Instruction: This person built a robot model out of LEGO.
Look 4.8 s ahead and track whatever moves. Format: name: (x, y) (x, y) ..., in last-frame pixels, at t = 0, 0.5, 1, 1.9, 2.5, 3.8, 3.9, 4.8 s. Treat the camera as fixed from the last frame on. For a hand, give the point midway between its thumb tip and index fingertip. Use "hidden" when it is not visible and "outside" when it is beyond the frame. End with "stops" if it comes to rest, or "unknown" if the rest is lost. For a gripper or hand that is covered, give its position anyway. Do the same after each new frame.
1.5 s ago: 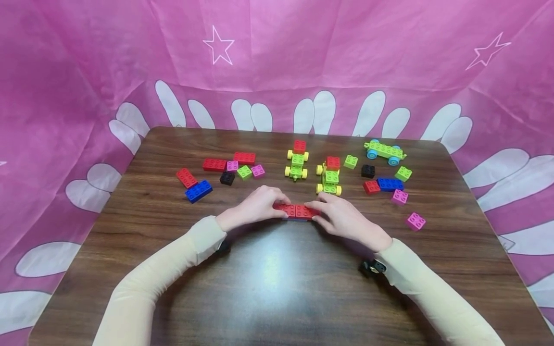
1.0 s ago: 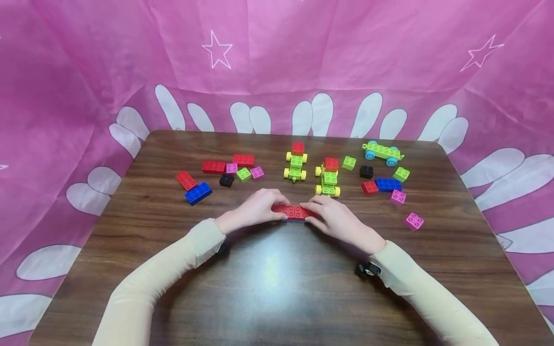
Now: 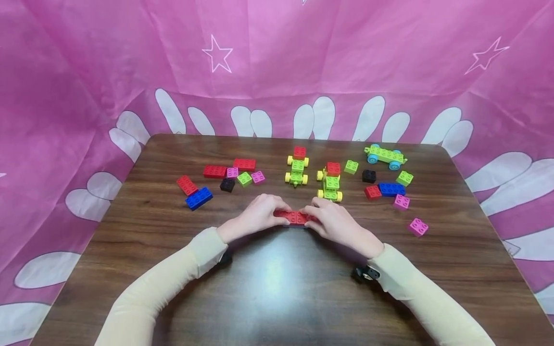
left hand: (297, 219) (297, 220) (296, 220) (296, 221) (296, 222) (305, 150) (305, 151) (300, 156)

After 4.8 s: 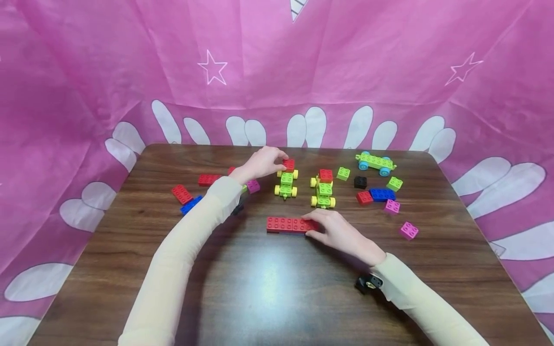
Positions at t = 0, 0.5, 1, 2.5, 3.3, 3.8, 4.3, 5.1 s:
long red brick assembly with blue underside: (291, 225) (294, 225) (303, 222) (311, 167) (307, 170) stops
left hand: (293, 163) (290, 168) (287, 171) (286, 174) (287, 172) stops
right hand: (308, 229) (311, 228) (323, 223) (331, 167) (326, 169) stops

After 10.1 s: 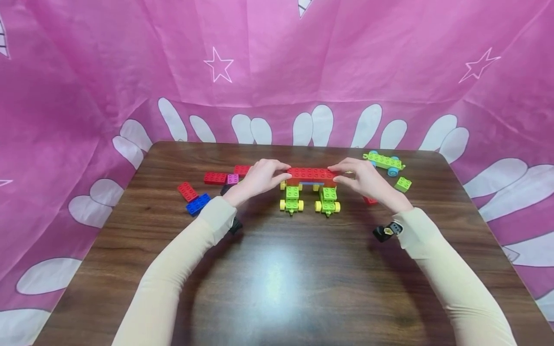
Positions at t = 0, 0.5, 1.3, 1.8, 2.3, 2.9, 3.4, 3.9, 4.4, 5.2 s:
left hand: (297, 173) (298, 173) (298, 173) (298, 174) (297, 173) (297, 173) (298, 172) (290, 170) (264, 175) (234, 192)

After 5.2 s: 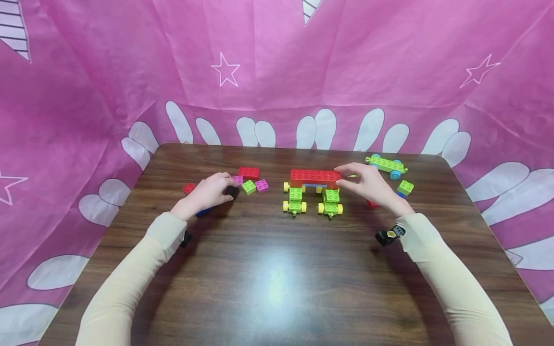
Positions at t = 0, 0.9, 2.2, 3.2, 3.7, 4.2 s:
black square brick: (232, 192) (231, 195) (234, 187) (268, 177) (277, 173) (281, 171)
left hand: (239, 193) (237, 196) (240, 189) (275, 178) (283, 173) (288, 171)

